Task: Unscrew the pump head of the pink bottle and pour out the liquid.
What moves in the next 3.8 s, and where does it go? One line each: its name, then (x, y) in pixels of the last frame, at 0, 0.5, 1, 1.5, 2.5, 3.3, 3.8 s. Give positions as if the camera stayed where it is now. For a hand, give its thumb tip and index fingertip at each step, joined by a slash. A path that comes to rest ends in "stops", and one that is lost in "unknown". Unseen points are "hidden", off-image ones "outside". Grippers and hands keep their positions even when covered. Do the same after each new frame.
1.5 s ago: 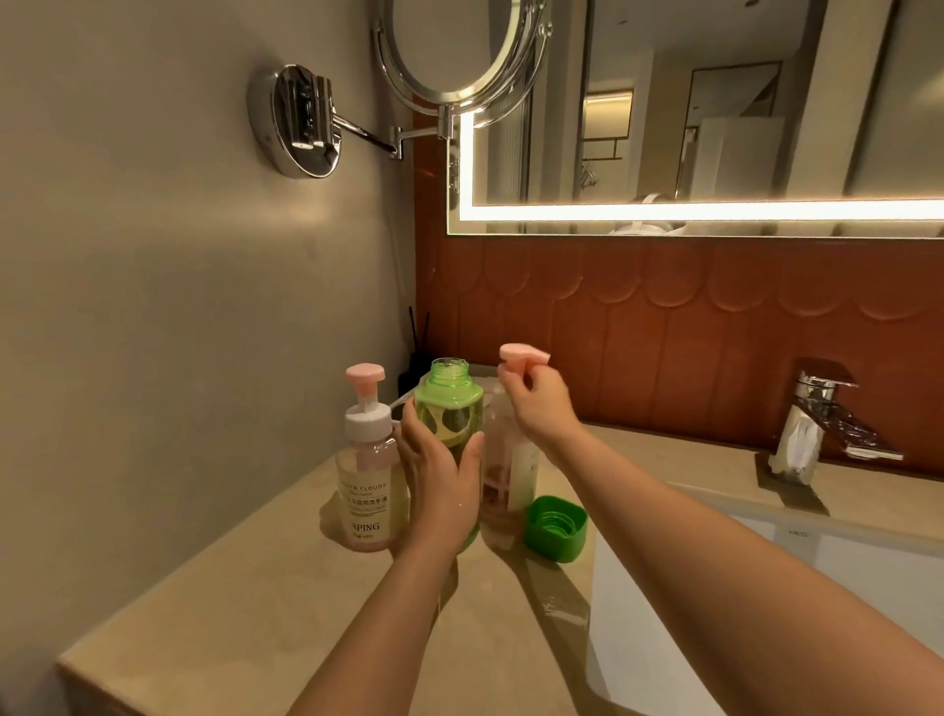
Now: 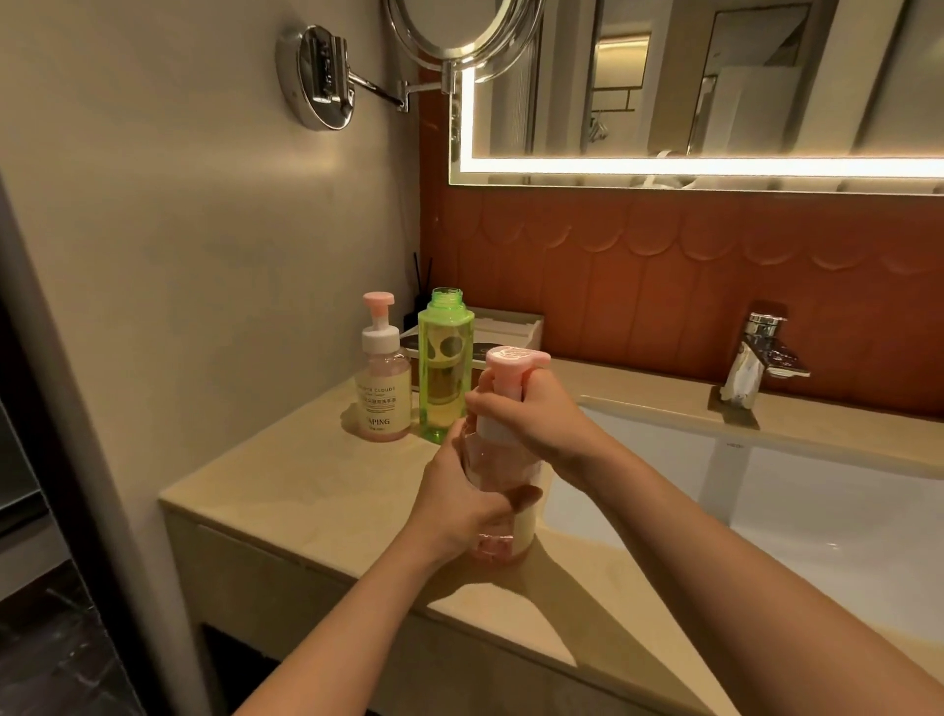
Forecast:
clear pink bottle: (501, 495) (501, 498) (504, 501) (506, 506) (506, 493) (489, 491) (418, 468)
pink and white pump head: (509, 399) (505, 397) (509, 398) (513, 399) (542, 337) (655, 310) (564, 358)
left hand: (538, 497)/(498, 418) (543, 493)/(497, 431) (536, 503)/(496, 428) (559, 479)/(508, 420) (545, 504)/(500, 428) (527, 498)/(485, 426) (455, 468)/(415, 407)
right hand: (458, 392)/(464, 393) (525, 389)/(530, 370) (485, 423)/(508, 373) (458, 436)/(503, 369) (510, 365)/(521, 333) (642, 312)/(627, 310) (540, 361)/(556, 365)

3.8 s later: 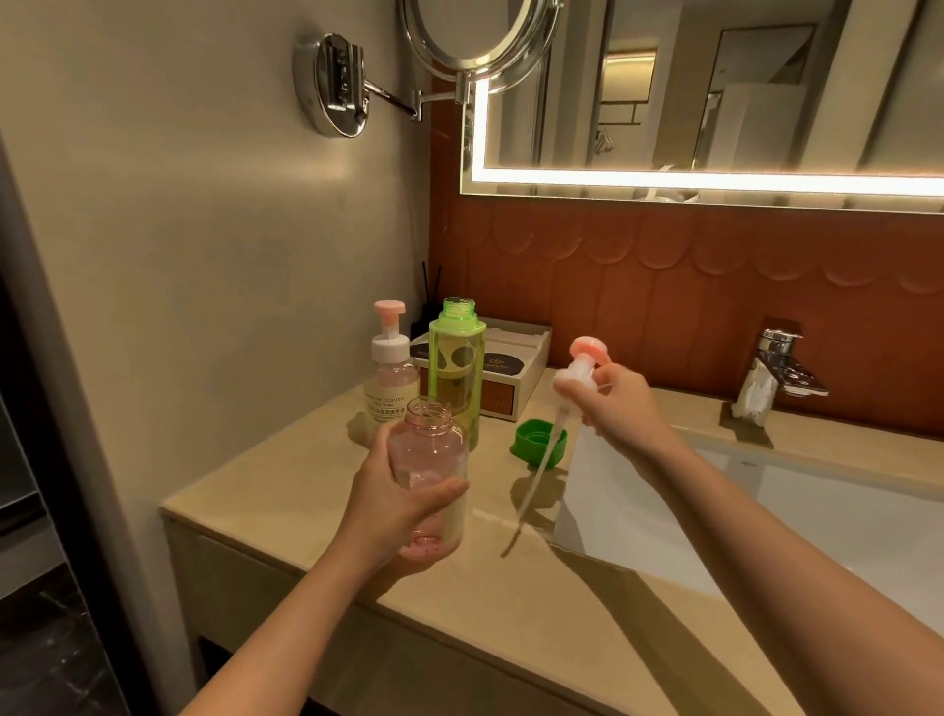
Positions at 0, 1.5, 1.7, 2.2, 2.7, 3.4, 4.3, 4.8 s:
pink and white pump head: (578, 372) (497, 429) stops
pink bottle with white text label: (391, 399) (391, 399) (389, 403) (376, 414) (325, 434) (547, 590) (559, 560) (559, 559)
pink and white pump head: (389, 334) (389, 334) (388, 332) (373, 340) (314, 331) (553, 457) (570, 443) (569, 444)
left hand: (467, 484)/(427, 420) (389, 353)/(361, 344) (412, 342)/(374, 323) (399, 360)/(377, 345) (350, 361)/(339, 339) (602, 510)/(577, 442) (603, 544)/(563, 451) (574, 546)/(557, 469)
right hand: (554, 375)/(570, 379) (496, 399)/(501, 402) (501, 389)/(505, 393) (506, 395)/(507, 403) (522, 412)/(517, 424) (614, 481)/(594, 473) (517, 477)/(529, 452) (515, 491)/(521, 426)

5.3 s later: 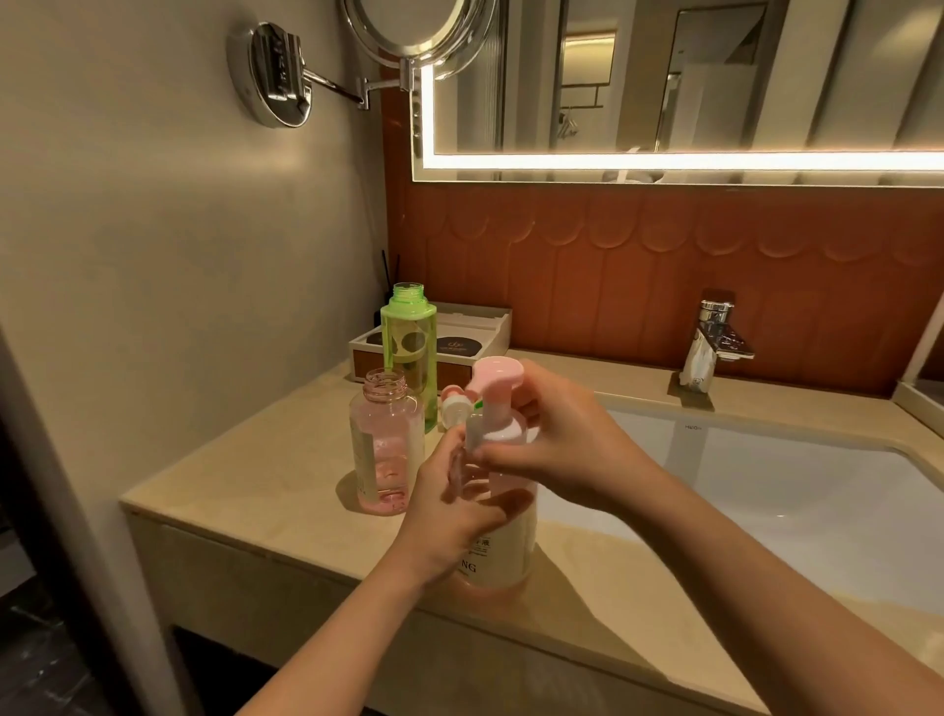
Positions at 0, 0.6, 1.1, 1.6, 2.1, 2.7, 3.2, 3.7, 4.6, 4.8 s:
pink bottle with white text label: (496, 517) (497, 518) (496, 518) (496, 516) (495, 515) (495, 512) (475, 526) (334, 505) (310, 436) (311, 429)
pink and white pump head: (496, 409) (499, 408) (498, 406) (534, 369) (583, 337) (662, 334) (681, 368) (522, 416) (462, 438) (464, 437)
left hand: (533, 497)/(502, 424) (538, 496)/(503, 423) (528, 504)/(500, 424) (544, 503)/(503, 432) (539, 504)/(503, 432) (535, 497)/(501, 432) (535, 511)/(480, 445) (375, 479)/(341, 419) (354, 400)/(304, 370) (354, 390)/(299, 364)
right hand: (459, 449)/(465, 377) (455, 457)/(484, 389) (461, 449)/(477, 389) (496, 404)/(502, 364) (563, 350)/(549, 331) (654, 330)/(626, 316) (669, 349)/(654, 367) (496, 411)/(515, 416) (459, 403)/(473, 435) (471, 405)/(483, 431)

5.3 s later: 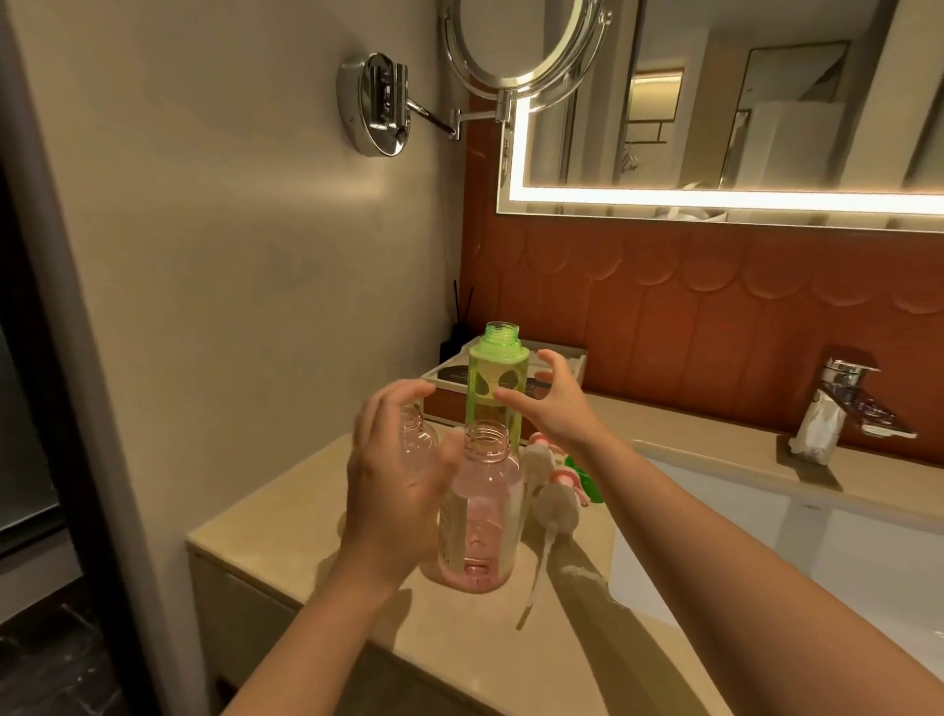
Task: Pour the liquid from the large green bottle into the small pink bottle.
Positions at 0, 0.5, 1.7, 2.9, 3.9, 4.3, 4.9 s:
large green bottle: (496, 397) (496, 392) (557, 338) (621, 485) (638, 474) (642, 466) (654, 457)
clear pink bottle: (481, 512) (481, 512) (489, 500) (500, 515) stops
left hand: (465, 424)/(443, 383) (539, 457)/(490, 377) (540, 463)/(486, 405) (546, 494)/(501, 447) (546, 493)/(495, 443) stops
right hand: (492, 389)/(535, 348) (469, 395)/(491, 358) (533, 304)/(555, 289) (561, 496)/(559, 417) (574, 499)/(557, 397) (580, 493)/(557, 398) (591, 487)/(568, 373)

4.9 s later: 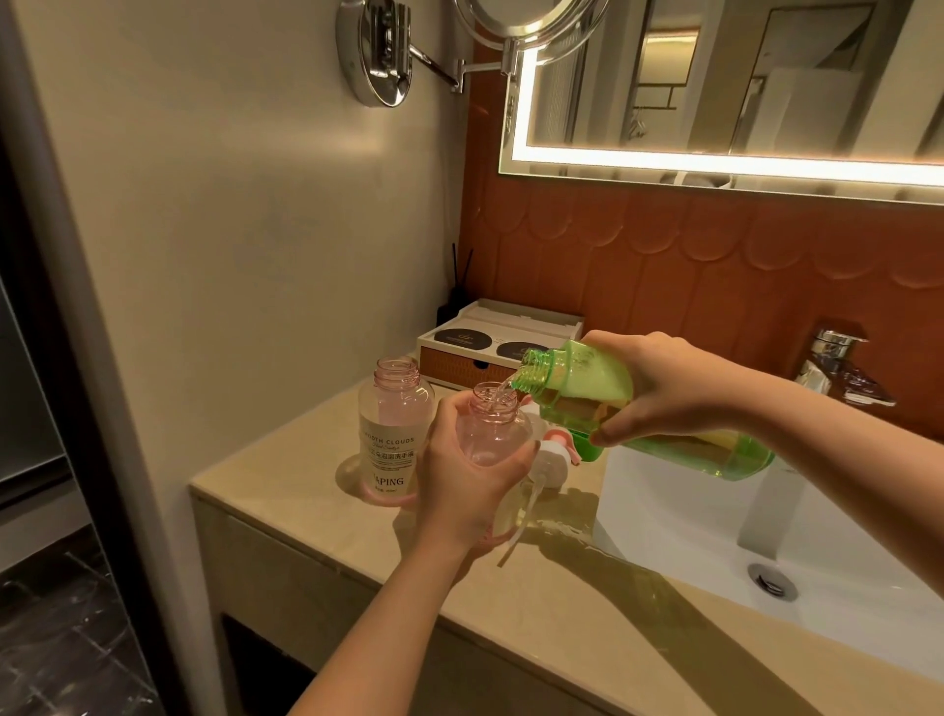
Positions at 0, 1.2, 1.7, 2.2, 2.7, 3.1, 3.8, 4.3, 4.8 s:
large green bottle: (643, 413) (648, 397) (649, 394) (650, 389) (647, 391) (630, 406) (677, 426) (707, 441) (711, 448)
clear pink bottle: (493, 464) (492, 464) (492, 464) (492, 464) (493, 464) (493, 465) (496, 436) (497, 412) (492, 403)
left hand: (542, 446)/(489, 396) (539, 448)/(487, 395) (538, 446)/(486, 394) (539, 447)/(486, 396) (541, 444)/(485, 391) (540, 449)/(485, 394) (540, 407)/(472, 364) (534, 393)/(470, 348) (531, 346)/(471, 290)
right hand: (581, 439)/(564, 332) (580, 435)/(560, 323) (589, 433)/(561, 323) (588, 433)/(559, 319) (586, 432)/(557, 320) (571, 434)/(560, 318) (613, 434)/(621, 344) (638, 437)/(658, 365) (642, 444)/(661, 368)

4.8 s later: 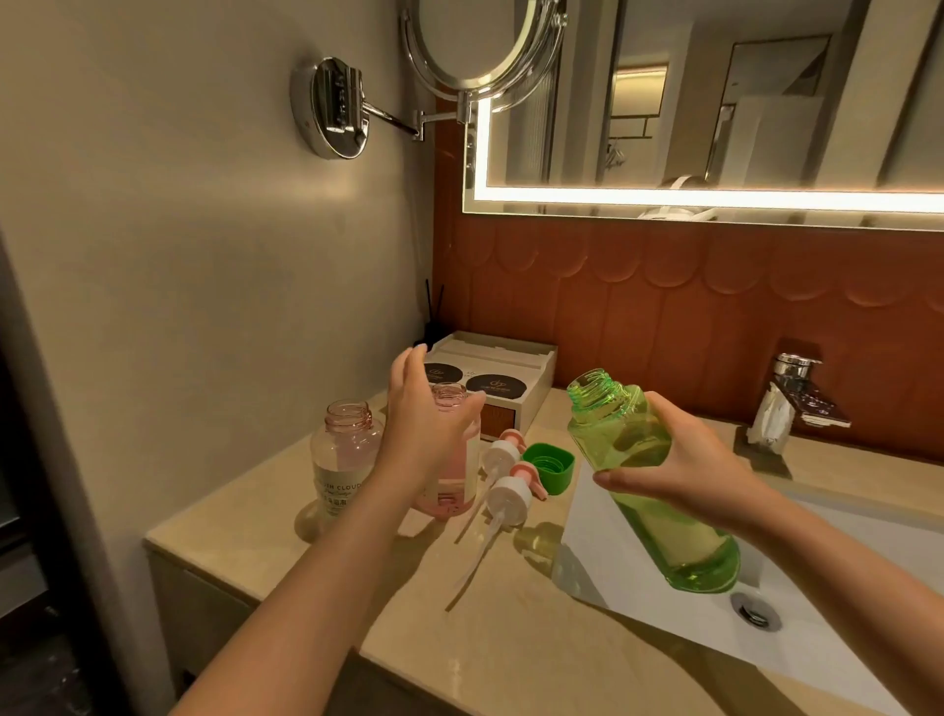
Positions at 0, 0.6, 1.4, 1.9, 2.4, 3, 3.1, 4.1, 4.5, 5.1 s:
large green bottle: (653, 483) (602, 504) (609, 517) (573, 486) (558, 460) (549, 444) (550, 442) (546, 427) stops
pink bottle with white text label: (347, 471) (351, 479) (382, 517) (412, 521) stops
left hand: (480, 385)/(421, 332) (382, 460)/(318, 400) (437, 508)/(370, 447) (453, 483)/(423, 451) (453, 482)/(423, 456) (452, 483)/(420, 455) (452, 486)/(420, 457) (453, 486)/(419, 455) (452, 489)/(419, 454) (448, 495)/(421, 455)
right hand: (586, 481)/(605, 402) (529, 506)/(549, 431) (534, 527)/(549, 410) (500, 508)/(508, 396) (493, 496)/(490, 377) (488, 488)/(470, 368) (488, 487)/(470, 369) (495, 481)/(467, 372) (496, 481)/(469, 371) (490, 485)/(465, 374)

